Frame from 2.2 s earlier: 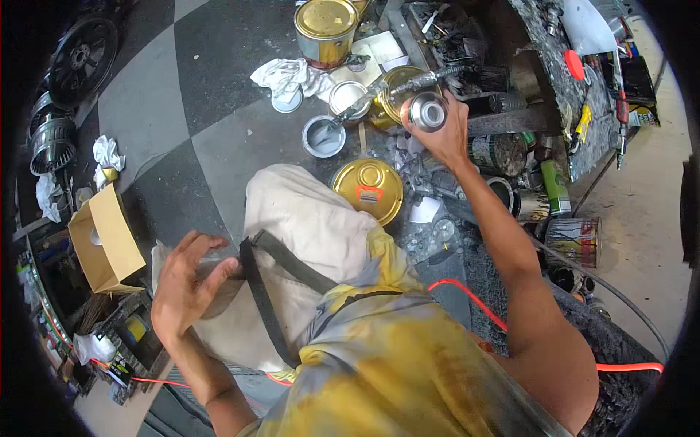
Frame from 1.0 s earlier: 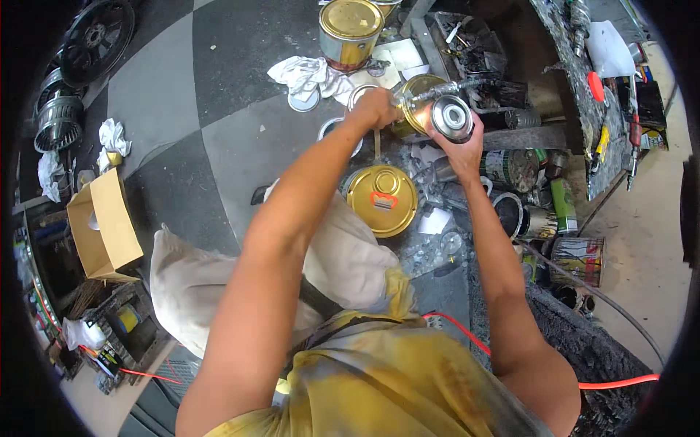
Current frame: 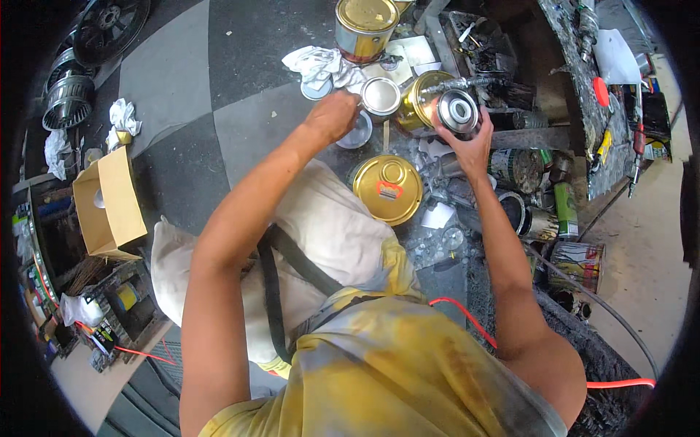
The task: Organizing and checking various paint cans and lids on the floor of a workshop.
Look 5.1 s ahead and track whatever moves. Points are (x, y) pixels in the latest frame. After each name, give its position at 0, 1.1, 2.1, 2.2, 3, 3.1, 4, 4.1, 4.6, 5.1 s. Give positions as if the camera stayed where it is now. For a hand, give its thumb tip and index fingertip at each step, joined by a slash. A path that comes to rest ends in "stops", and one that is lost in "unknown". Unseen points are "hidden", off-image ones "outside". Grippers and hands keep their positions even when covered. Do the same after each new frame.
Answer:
large green and white can with gold lid and red handle: (386, 190) (386, 190) (386, 190) (386, 190) (386, 190) (386, 190) (391, 186) (393, 185) (410, 183) (420, 173)
dark paint stirring stick: (358, 106) (352, 104) (349, 113) (357, 106) (348, 107) (345, 107) (326, 111) stops
left hand: (362, 109)/(353, 109) (359, 102)/(353, 102) (354, 114)/(350, 115) (359, 116)/(354, 117) (352, 113)/(351, 114) (355, 110)/(355, 109) (353, 107)/(346, 104) (331, 110)/(323, 108) (368, 161)/(369, 163) (382, 172)/(401, 182)
right hand: (441, 129)/(481, 107) (455, 174)/(470, 153) (529, 231)/(544, 222) (532, 224)/(532, 222) (386, 211)/(392, 182) (385, 208)/(389, 182) (396, 181)/(406, 186) (397, 179)/(407, 185) (408, 176)/(421, 178) (403, 165)/(417, 163)

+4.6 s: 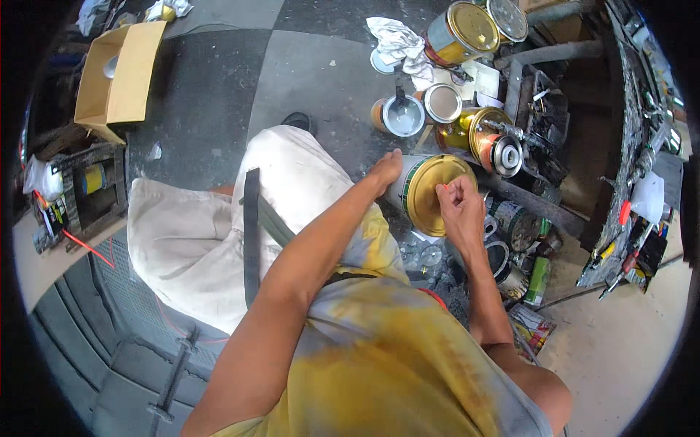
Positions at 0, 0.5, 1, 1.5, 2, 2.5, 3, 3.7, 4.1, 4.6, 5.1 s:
large green and white can with gold lid and red handle: (431, 192) (446, 189) (425, 179) (425, 185) (424, 192) (422, 194) (417, 194) (419, 196) stops
left hand: (400, 152)/(397, 153) (407, 168)/(416, 185) (395, 171)/(400, 186) (389, 176)/(391, 191) (389, 178)/(393, 194) (389, 182)/(389, 196) unknown
right hand: (442, 188)/(451, 195) (448, 178)/(461, 183) (431, 151)/(437, 150) (427, 153)/(430, 152) stops

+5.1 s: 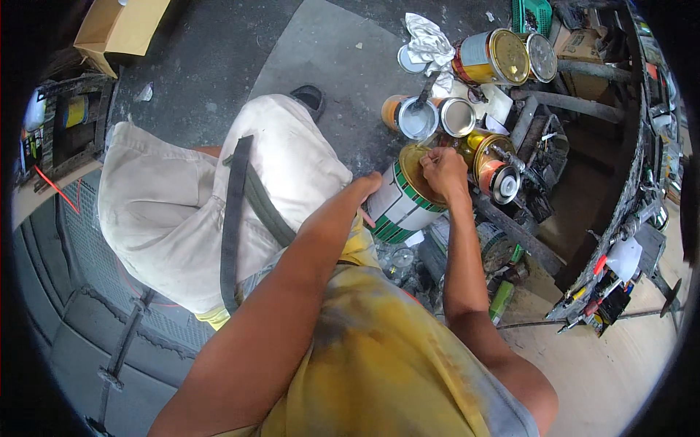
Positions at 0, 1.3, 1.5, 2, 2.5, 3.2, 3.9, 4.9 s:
large green and white can with gold lid and red handle: (406, 196) (406, 195) (406, 194) (404, 193) (405, 196) (406, 195) (403, 188) (429, 176)
left hand: (375, 174)/(369, 186) (378, 175)/(379, 180) (376, 175)/(374, 183) (374, 173)/(374, 179) (378, 175)/(376, 184) (380, 174)/(380, 178) (371, 165)/(370, 167) (463, 133)/(463, 133)

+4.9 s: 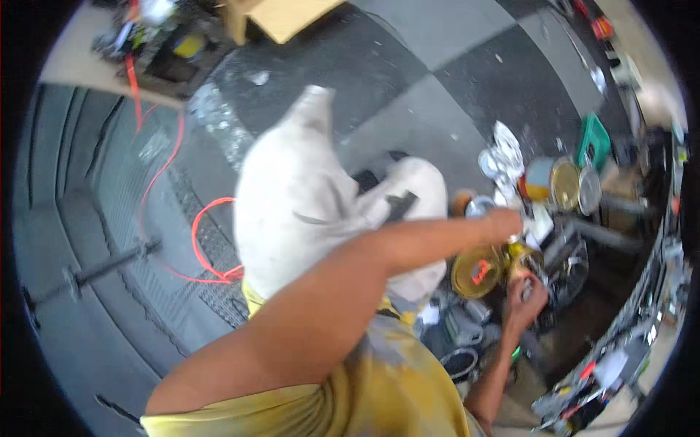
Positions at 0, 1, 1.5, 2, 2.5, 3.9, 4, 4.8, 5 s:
small open can of gray paint: (476, 208) (476, 208) (476, 208) (476, 208) (476, 208) (476, 208) (476, 208) (473, 196) (473, 190)
dark paint stirring stick: hidden hidden (494, 229) (493, 224) (502, 223) (511, 225) (512, 222) (509, 213) (515, 197)
left hand: (505, 236)/(505, 236) (498, 230)/(502, 225) (470, 286)/(469, 280) (432, 217)/(429, 194) (423, 310)/(426, 291) (440, 270)/(436, 260) (449, 238)/(457, 226) (455, 205)/(501, 188) (454, 197)/(501, 181)
right hand: (519, 280)/(532, 275) (496, 229)/(509, 217) (490, 213)/(491, 207) (498, 228)/(499, 222) (494, 228)/(494, 226) (501, 227)/(500, 225) (500, 225)/(499, 224) (502, 217)/(498, 215) (506, 203)/(506, 198)

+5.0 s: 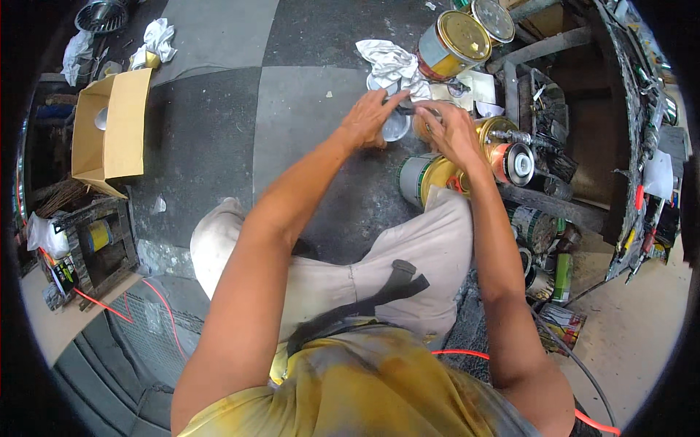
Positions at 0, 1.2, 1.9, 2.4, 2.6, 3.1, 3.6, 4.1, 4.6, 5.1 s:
small orange can with silver spout top: (513, 163) (513, 163) (513, 163) (513, 163) (513, 163) (513, 163) (513, 163) (510, 162) (522, 163) (453, 112)
dark paint stirring stick: (407, 110) (389, 96) (382, 95) (377, 109) (384, 93) (378, 104) (386, 95) (376, 96) (387, 91) (373, 91)
left hand: (382, 142)/(407, 91) (393, 101)/(385, 100) (387, 99)/(375, 99) (388, 99)/(372, 105) (390, 97)/(375, 100) (386, 97)/(371, 105) (391, 99)/(382, 100) (383, 95)/(369, 99) (395, 93)/(386, 94) (380, 86)/(368, 93)
right hand: (423, 111)/(421, 104) (348, 224)/(365, 218) (340, 226)/(352, 216) (340, 226)/(351, 217) (339, 225)/(349, 216) (339, 225)/(351, 215) (351, 208)/(360, 200) (498, 172)/(530, 169) (502, 164)/(539, 162) (450, 131)/(478, 86)

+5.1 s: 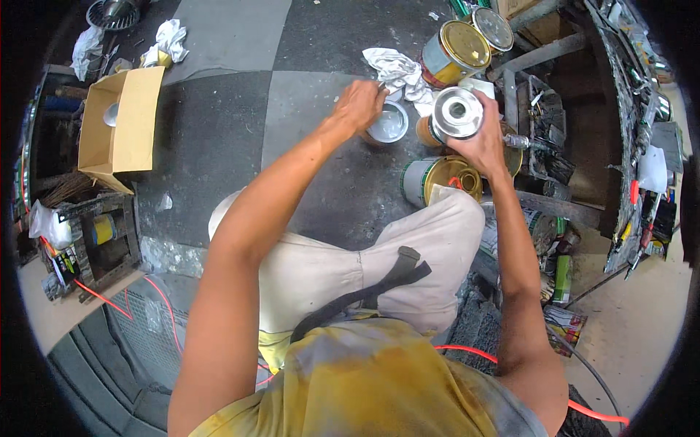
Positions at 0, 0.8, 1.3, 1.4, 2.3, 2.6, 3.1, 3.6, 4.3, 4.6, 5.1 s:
small orange can with silver spout top: (456, 116) (423, 106) (422, 106) (421, 106) (424, 106) (471, 119) (517, 164) stops
dark paint stirring stick: (381, 95) (384, 87) (384, 85) (383, 85) hidden hidden (390, 101) (397, 96) (384, 99) (363, 121) (363, 121)
left hand: (387, 90)/(376, 97) (390, 89)/(380, 93) (391, 89)/(380, 93) (391, 88)/(380, 93) (394, 95)/(382, 100) (396, 97)/(382, 102) (396, 96)/(382, 101) (398, 101)/(388, 108) (390, 98)/(378, 108) (374, 123)/(361, 137) (418, 174)/(408, 160)
right hand: (453, 133)/(480, 91) (430, 128)/(421, 82) (429, 129)/(416, 83) (429, 128)/(417, 83) (429, 129)/(432, 81) (454, 134)/(492, 109) (501, 164)/(534, 170) (470, 182)/(482, 164) (443, 183)/(452, 179) (448, 182)/(457, 186) (439, 170)/(447, 173)

